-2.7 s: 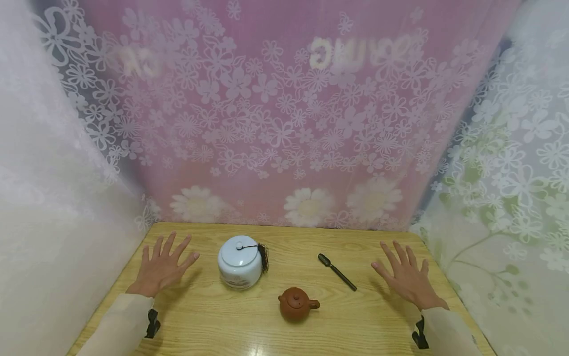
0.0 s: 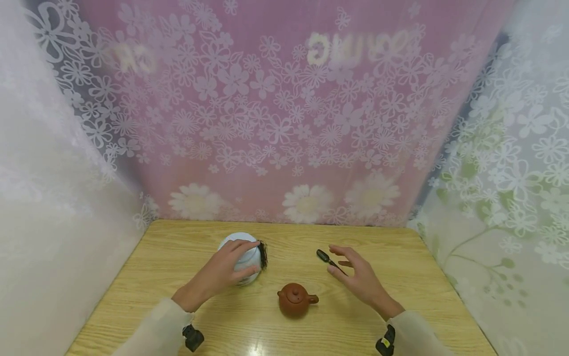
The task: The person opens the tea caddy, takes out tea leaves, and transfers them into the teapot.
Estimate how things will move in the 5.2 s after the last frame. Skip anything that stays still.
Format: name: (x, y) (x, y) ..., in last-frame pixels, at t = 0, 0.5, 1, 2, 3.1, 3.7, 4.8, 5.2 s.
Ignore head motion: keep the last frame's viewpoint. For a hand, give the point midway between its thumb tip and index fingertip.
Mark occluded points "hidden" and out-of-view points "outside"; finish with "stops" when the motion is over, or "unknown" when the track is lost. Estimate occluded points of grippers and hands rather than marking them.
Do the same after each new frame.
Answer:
brown clay teapot lid: (294, 294) (294, 294) (294, 294) (294, 293) (315, 283) (332, 293) (343, 302) (342, 302)
left hand: (266, 254) (282, 269) (289, 281) (297, 294) (296, 293) (296, 293) (295, 292) (288, 268)
right hand: (334, 255) (319, 266) (304, 278) (295, 291) (317, 279) (335, 288) (345, 293) (330, 263)

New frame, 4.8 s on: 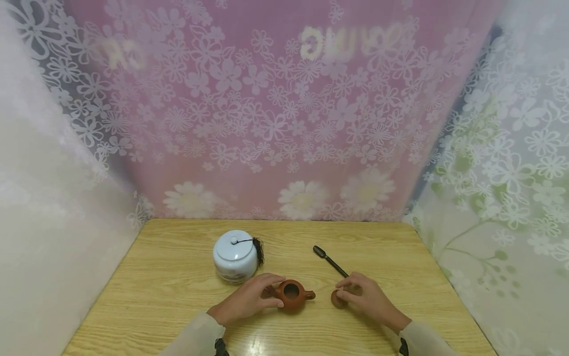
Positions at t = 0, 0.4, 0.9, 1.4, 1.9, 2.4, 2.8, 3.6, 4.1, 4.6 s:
left hand: (291, 289) (284, 266) (253, 238) (239, 240) (237, 245) stops
right hand: (342, 288) (326, 259) (295, 238) (267, 235) (249, 232) (234, 234) (229, 241) (234, 239) stops

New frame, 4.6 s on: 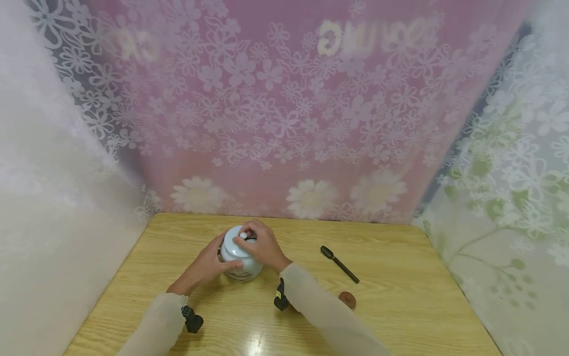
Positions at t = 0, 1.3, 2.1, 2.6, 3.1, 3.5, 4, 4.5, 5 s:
white porcelain caddy lid with tassel: (238, 242) (240, 263) (234, 313) (235, 324) stops
right hand: (243, 236) (245, 260) (238, 308) (238, 321) (237, 317) (260, 281) (316, 250) (345, 251) (353, 269)

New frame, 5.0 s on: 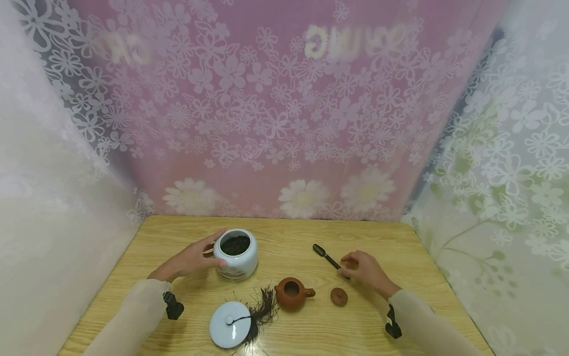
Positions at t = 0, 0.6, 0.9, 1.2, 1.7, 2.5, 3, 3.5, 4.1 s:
dark wooden tea scoop: (332, 261) (331, 260) (330, 256) (330, 248) (306, 228) (257, 227) (251, 231) (249, 235) (248, 235)
right hand: (344, 266) (349, 264) (348, 256) (347, 245) (327, 225) (281, 220) (266, 228) (256, 238) (257, 237)

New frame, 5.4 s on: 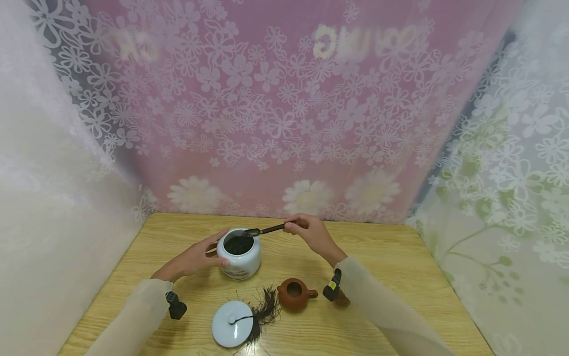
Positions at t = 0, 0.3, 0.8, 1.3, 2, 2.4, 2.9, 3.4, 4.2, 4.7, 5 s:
dark wooden tea scoop: (269, 229) (283, 231) (307, 251) (314, 270) (314, 278) (314, 275) (314, 271) (302, 255) (267, 234) (257, 232) (255, 232)
right hand: (291, 225) (308, 227) (330, 245) (336, 262) (333, 270) (331, 271) (333, 265) (323, 250) (288, 228) (273, 225) (267, 228)

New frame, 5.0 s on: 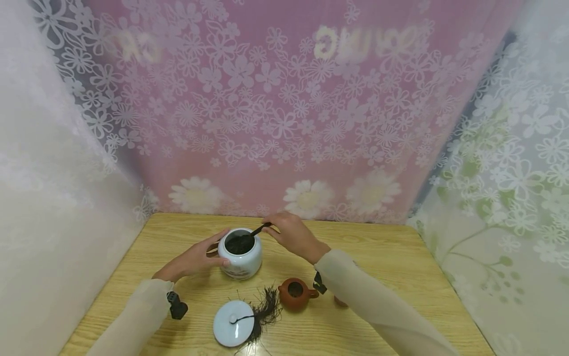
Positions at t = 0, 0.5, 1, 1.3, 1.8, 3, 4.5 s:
dark wooden tea scoop: (256, 231) (255, 233) (253, 236) (254, 236) (255, 235) (271, 227) (316, 264)
right hand: (268, 228) (263, 232) (260, 236) (260, 235) (266, 232) (293, 221) (340, 258)

